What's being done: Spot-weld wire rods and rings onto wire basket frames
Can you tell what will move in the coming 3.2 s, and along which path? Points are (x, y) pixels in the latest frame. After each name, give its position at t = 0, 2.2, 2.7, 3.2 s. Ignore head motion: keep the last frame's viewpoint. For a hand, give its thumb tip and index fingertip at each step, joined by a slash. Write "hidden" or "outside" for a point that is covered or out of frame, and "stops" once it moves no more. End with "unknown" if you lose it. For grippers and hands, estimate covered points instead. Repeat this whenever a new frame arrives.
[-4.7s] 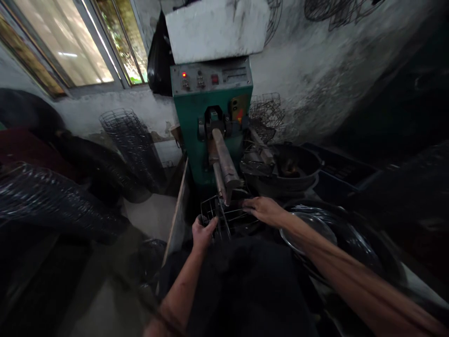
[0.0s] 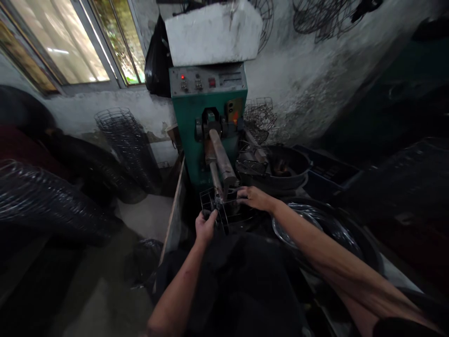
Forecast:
wire basket frame: (222, 206) (222, 206) (194, 216) (172, 249)
left hand: (216, 211)/(211, 219) (221, 220)/(216, 226) (173, 221)/(169, 218) unknown
right hand: (236, 201)/(239, 204) (240, 197)/(240, 199) (215, 211)/(220, 217) (190, 244)/(191, 247)

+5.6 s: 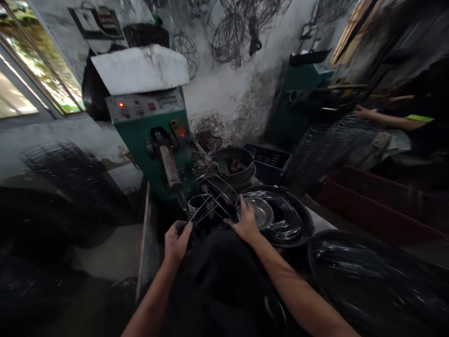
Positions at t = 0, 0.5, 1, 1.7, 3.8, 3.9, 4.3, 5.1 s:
wire basket frame: (213, 202) (193, 212) (184, 209) (180, 215) (211, 210) (210, 209) (211, 207) (200, 209)
right hand: (226, 218)/(240, 195) (209, 226)/(214, 202) (201, 214)/(206, 201) (197, 224)/(201, 216) (251, 216)/(250, 213) (250, 211)/(249, 210) (206, 217)/(209, 221) (193, 216)/(197, 220)

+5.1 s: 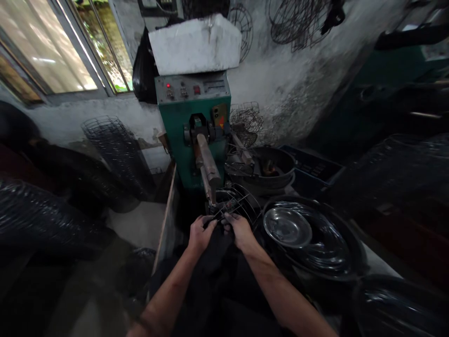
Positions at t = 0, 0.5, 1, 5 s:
wire basket frame: (232, 208) (230, 206) (228, 204) (241, 220)
left hand: (215, 221)/(216, 219) (208, 213)/(209, 216) (208, 210)/(208, 212) (222, 238)/(222, 229)
right hand: (223, 213)/(226, 218) (217, 208)/(220, 213) (216, 205)/(219, 210) (251, 237)/(258, 211)

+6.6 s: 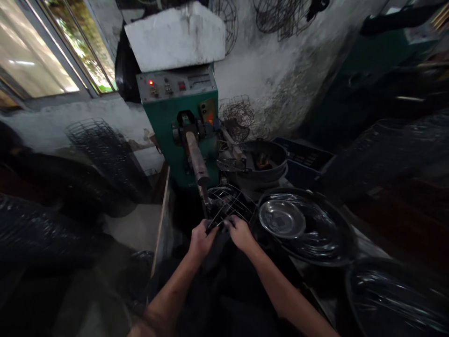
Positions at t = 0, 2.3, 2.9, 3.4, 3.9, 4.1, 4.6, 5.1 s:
wire basket frame: (227, 206) (220, 203) (220, 206) (213, 211) (182, 221) (155, 228) (170, 298) (173, 289)
left hand: (216, 227)/(215, 226) (202, 208)/(200, 208) (195, 207)/(194, 208) (202, 224)/(203, 224) (159, 223)/(158, 232) (151, 224)/(146, 236) (135, 242)/(135, 242) (127, 242)/(137, 232)

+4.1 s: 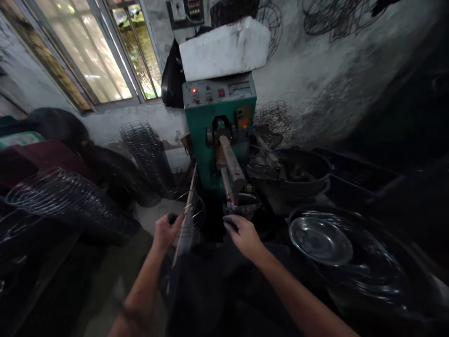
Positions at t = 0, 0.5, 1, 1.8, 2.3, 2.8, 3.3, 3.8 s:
wire basket frame: (187, 221) (201, 288) (204, 280) (209, 278) (209, 283) (226, 267) (228, 258) (227, 258)
left hand: (184, 217)/(178, 227) (175, 229)/(174, 229) (168, 228)/(176, 221) (184, 237)/(187, 235) (187, 232)/(191, 234) (224, 211)/(223, 215) (229, 206)/(226, 209) (229, 206)/(226, 209)
right hand: (227, 225)/(222, 221) (211, 234)/(202, 225) (218, 226)/(205, 211) (227, 229)/(220, 226) (222, 227)/(222, 231) (246, 218)/(244, 221) (250, 214)/(246, 213) (249, 213)/(247, 214)

